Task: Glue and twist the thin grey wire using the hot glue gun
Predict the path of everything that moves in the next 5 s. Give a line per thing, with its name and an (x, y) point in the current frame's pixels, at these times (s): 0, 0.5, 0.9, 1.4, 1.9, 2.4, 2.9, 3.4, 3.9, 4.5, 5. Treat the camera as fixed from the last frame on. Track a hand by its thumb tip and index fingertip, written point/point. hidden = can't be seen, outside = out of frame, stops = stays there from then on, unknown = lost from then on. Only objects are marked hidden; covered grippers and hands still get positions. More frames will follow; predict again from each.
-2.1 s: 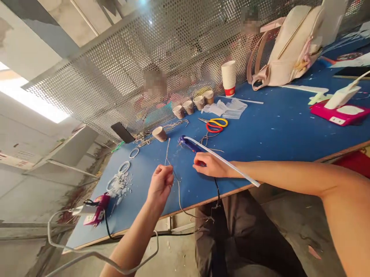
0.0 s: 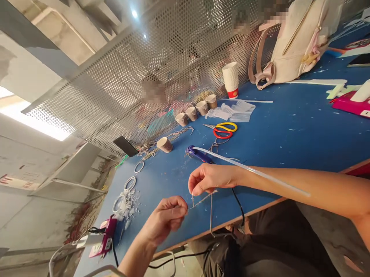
thin grey wire: (193, 203) (177, 190) (179, 186) (177, 200) (170, 216) (172, 205) (178, 203) (177, 204) (183, 215) (172, 201) (175, 200)
left hand: (186, 207)/(183, 214) (173, 197)/(174, 202) (171, 201)/(173, 204) (164, 211)/(167, 205) (156, 210)/(157, 208) (166, 210)/(168, 206) (170, 212)/(172, 208) (167, 209)/(173, 213) (183, 222)/(184, 231) (163, 200)/(167, 205) (168, 207)/(170, 212)
right hand: (194, 196)/(194, 194) (183, 194)/(180, 198) (186, 199)/(184, 195) (187, 200)/(187, 190) (188, 205)/(186, 199) (169, 211)/(174, 213) (178, 205)/(184, 212) (176, 204)/(182, 209) (177, 209)/(179, 212) (175, 205)/(176, 210) (175, 203)/(181, 202)

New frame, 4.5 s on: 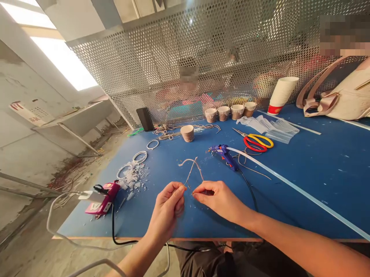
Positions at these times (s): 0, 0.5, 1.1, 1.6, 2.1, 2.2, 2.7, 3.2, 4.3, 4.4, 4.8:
thin grey wire: (191, 190) (194, 190) (190, 192) (190, 177) (188, 190) (191, 188) (192, 187) (188, 191) (195, 185) (196, 185) (195, 190)
left hand: (185, 185)/(184, 192) (187, 194)/(186, 200) (175, 192)/(177, 197) (180, 191)/(181, 200) (179, 178)/(180, 183) (182, 183)/(183, 188) (200, 203)/(197, 211) (173, 178)/(173, 184) (193, 188)/(196, 194) stops
right hand: (193, 195)/(192, 200) (193, 193)/(195, 193) (200, 198)/(206, 201) (191, 177)/(191, 179) (203, 201)/(201, 205) (202, 195)/(201, 200) (186, 174)/(186, 177) (202, 200)/(198, 206) (195, 186)/(194, 190) (196, 186)/(195, 190) (194, 191)/(197, 195)

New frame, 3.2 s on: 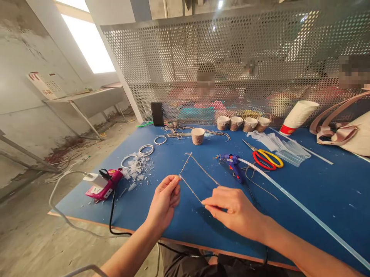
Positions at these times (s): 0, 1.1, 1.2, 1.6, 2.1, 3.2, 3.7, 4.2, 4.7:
thin grey wire: (194, 193) (202, 188) (203, 188) (202, 193) (201, 201) (198, 192) (195, 189) (196, 188) (193, 192)
left hand: (181, 177)/(179, 183) (201, 191)/(201, 198) (200, 191)/(201, 198) (198, 191)/(199, 199) (194, 184)/(193, 191) (191, 181)/(188, 185) (187, 183)/(184, 187) (181, 181)/(181, 186) (182, 184)/(179, 190)
right hand: (207, 205)/(202, 210) (202, 189)/(200, 193) (203, 190)/(201, 193) (202, 194)/(203, 199) (209, 188)/(215, 207) (202, 194)/(202, 200) (210, 180)/(211, 187) (221, 170)/(223, 180) (204, 182)/(201, 185)

